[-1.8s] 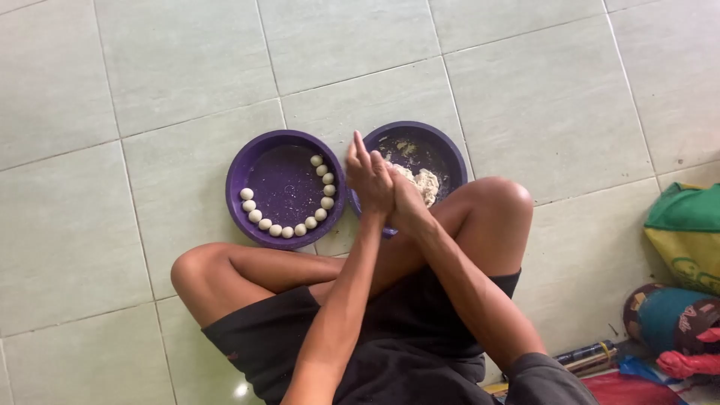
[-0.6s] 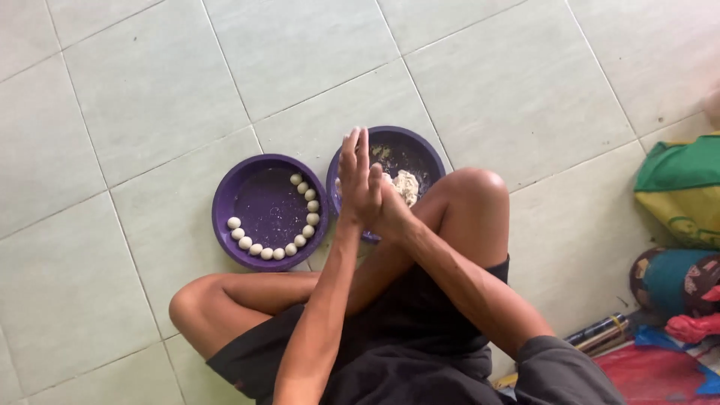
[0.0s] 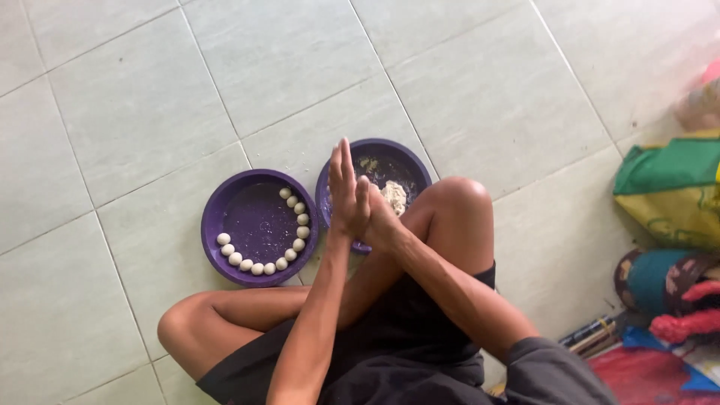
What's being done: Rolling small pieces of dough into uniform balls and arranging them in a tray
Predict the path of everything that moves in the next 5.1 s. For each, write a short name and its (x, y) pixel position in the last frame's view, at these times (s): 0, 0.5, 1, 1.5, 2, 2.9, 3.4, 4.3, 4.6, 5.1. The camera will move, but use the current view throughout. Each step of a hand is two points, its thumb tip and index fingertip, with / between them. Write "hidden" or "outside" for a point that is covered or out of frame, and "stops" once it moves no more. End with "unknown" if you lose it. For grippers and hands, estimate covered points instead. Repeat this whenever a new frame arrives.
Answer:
left hand: (369, 180)/(350, 141) (369, 184)/(348, 139) (366, 202)/(344, 155) (325, 221)/(308, 169) (339, 263)/(319, 196) (304, 286)/(282, 212) (283, 280)/(259, 211) (269, 276)/(254, 212) (275, 277)/(250, 214) (280, 289)/(253, 229)
right hand: (359, 162)/(339, 170) (341, 199)/(355, 157) unknown

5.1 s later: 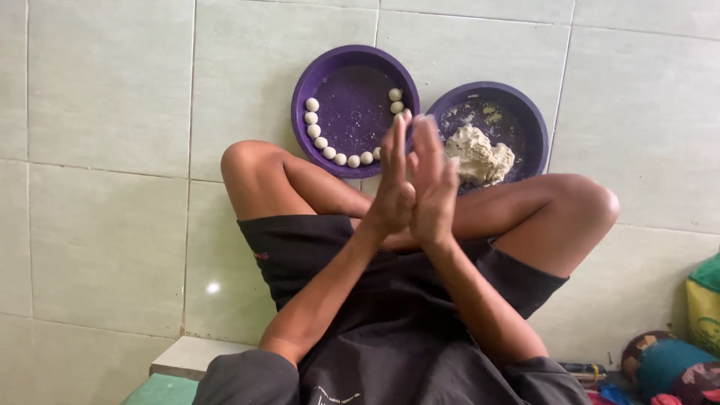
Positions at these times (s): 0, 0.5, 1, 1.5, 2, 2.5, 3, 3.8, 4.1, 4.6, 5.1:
small white dough ball: (411, 179) (388, 170) (371, 162) (343, 111) (329, 101) (321, 99) stops
left hand: (408, 192)/(404, 119) (391, 186)/(387, 119) (330, 114)/(325, 83) (293, 93)/(302, 85) (295, 98)/(300, 80) (300, 101)/(304, 80) (383, 104)/(394, 92) (473, 169)/(466, 132) (474, 170)/(463, 131) (468, 168)/(463, 133) (428, 144)/(428, 126)
right hand: (444, 154)/(411, 132) (417, 158)/(388, 137) (370, 158)/(359, 144) (334, 106)/(339, 102) (319, 97)/(323, 92) (324, 100)/(317, 88) (452, 109)/(448, 99) (480, 140)/(483, 153) (488, 145)/(480, 147) (498, 148)/(491, 157) (454, 125)/(449, 129)

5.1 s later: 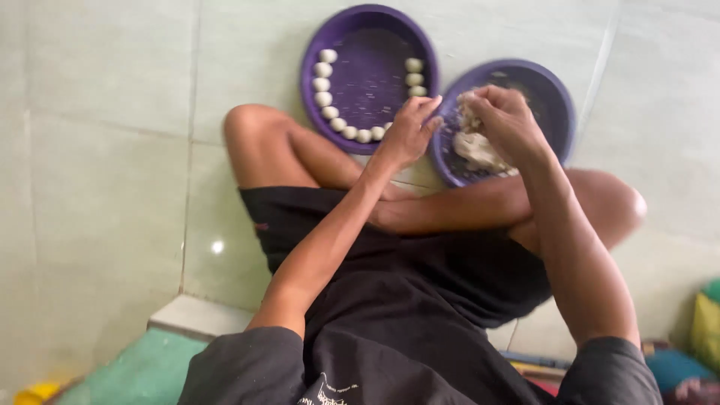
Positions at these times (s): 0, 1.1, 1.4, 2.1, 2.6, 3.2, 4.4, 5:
left hand: (440, 117)/(442, 97) (321, 79)/(304, 35) (354, 88)/(325, 37) (373, 107)/(363, 51) (384, 108)/(386, 46) (427, 116)/(419, 49) (422, 171)/(438, 78) (407, 150)/(421, 70)
right hand: (471, 97)/(465, 102) (325, 100)/(329, 94) (308, 79)/(277, 83) (385, 85)/(369, 54) (424, 83)/(409, 45) (463, 102)/(449, 56) (478, 155)/(468, 96) (479, 152)/(467, 87)

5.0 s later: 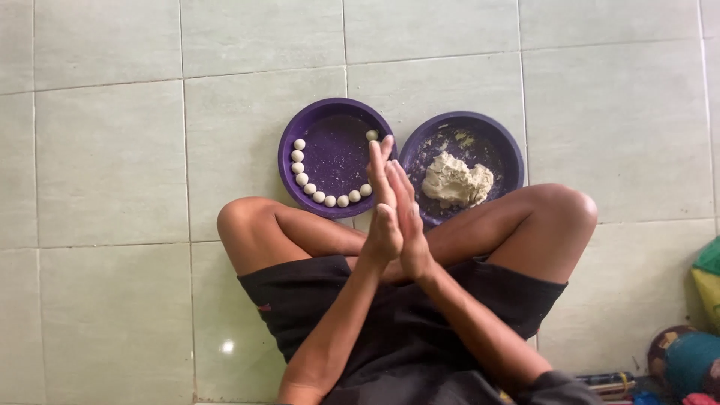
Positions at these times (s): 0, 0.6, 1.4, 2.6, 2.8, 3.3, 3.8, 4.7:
small white dough ball: hidden hidden hidden (383, 212) (382, 212) (385, 221) (381, 218) (350, 165)
left hand: (381, 208)/(378, 144) (379, 205)/(368, 140) (386, 217)/(376, 148) (355, 187)/(347, 132) (346, 203)/(336, 147) (352, 207)/(344, 154) (343, 197)/(340, 143) (295, 149)/(299, 137)
right hand: (442, 196)/(419, 148) (431, 188)/(404, 139) (412, 206)/(395, 165) (401, 171)/(376, 141) (400, 162)/(379, 131) (400, 170)/(378, 150) (400, 176)/(367, 170) (348, 150)/(335, 169)

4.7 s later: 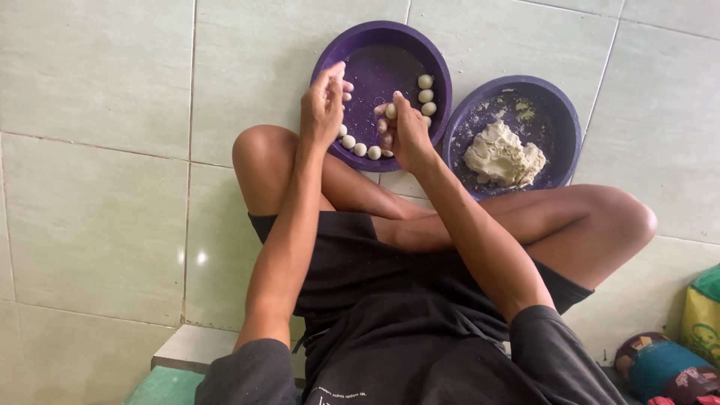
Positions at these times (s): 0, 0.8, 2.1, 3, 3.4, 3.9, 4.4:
small white dough ball: (390, 110) (358, 66) stops
small piece of white dough: hidden hidden (553, 149) (546, 148) (546, 144) (544, 129) hidden
left hand: (337, 77)/(342, 62) (344, 76)/(351, 60) (493, 177)/(514, 134) (529, 154)/(523, 140) (516, 156)/(504, 151) (489, 153)/(484, 137) (430, 155)/(424, 142)
right hand: (396, 92)/(376, 112) (402, 72)/(396, 71) (564, 150)/(547, 154) (544, 146)/(541, 144) (556, 134)/(548, 135) (543, 128)/(554, 161) (493, 147)/(495, 146)

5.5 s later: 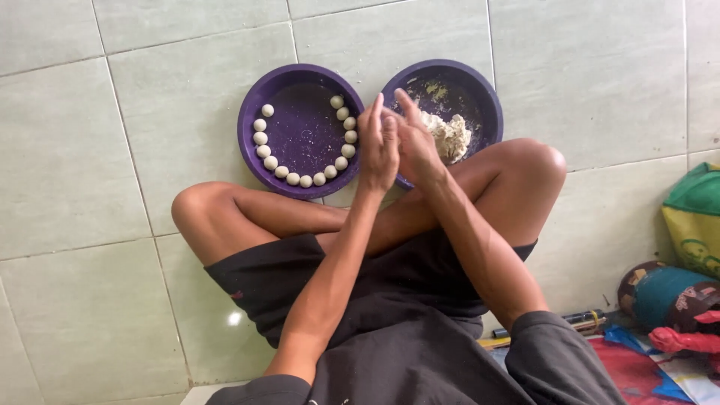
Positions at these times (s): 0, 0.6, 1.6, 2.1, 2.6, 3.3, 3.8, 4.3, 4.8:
small piece of white dough: hidden hidden hidden hidden (390, 132) (367, 138) hidden hidden hidden
left hand: (380, 121)/(376, 98) (368, 123)/(379, 109) (408, 119)/(381, 85) (384, 128)/(376, 100) (389, 131)/(390, 114) (377, 130)/(380, 140) (368, 128)/(378, 106) (392, 117)/(369, 92) (419, 130)/(412, 92)
right hand: (390, 128)/(399, 89) (423, 105)/(410, 97) (405, 119)/(402, 101) (414, 110)/(401, 118) (394, 122)/(384, 124) (408, 115)/(392, 120) (403, 115)/(387, 120) (400, 117)/(384, 120) (406, 107)/(387, 107)

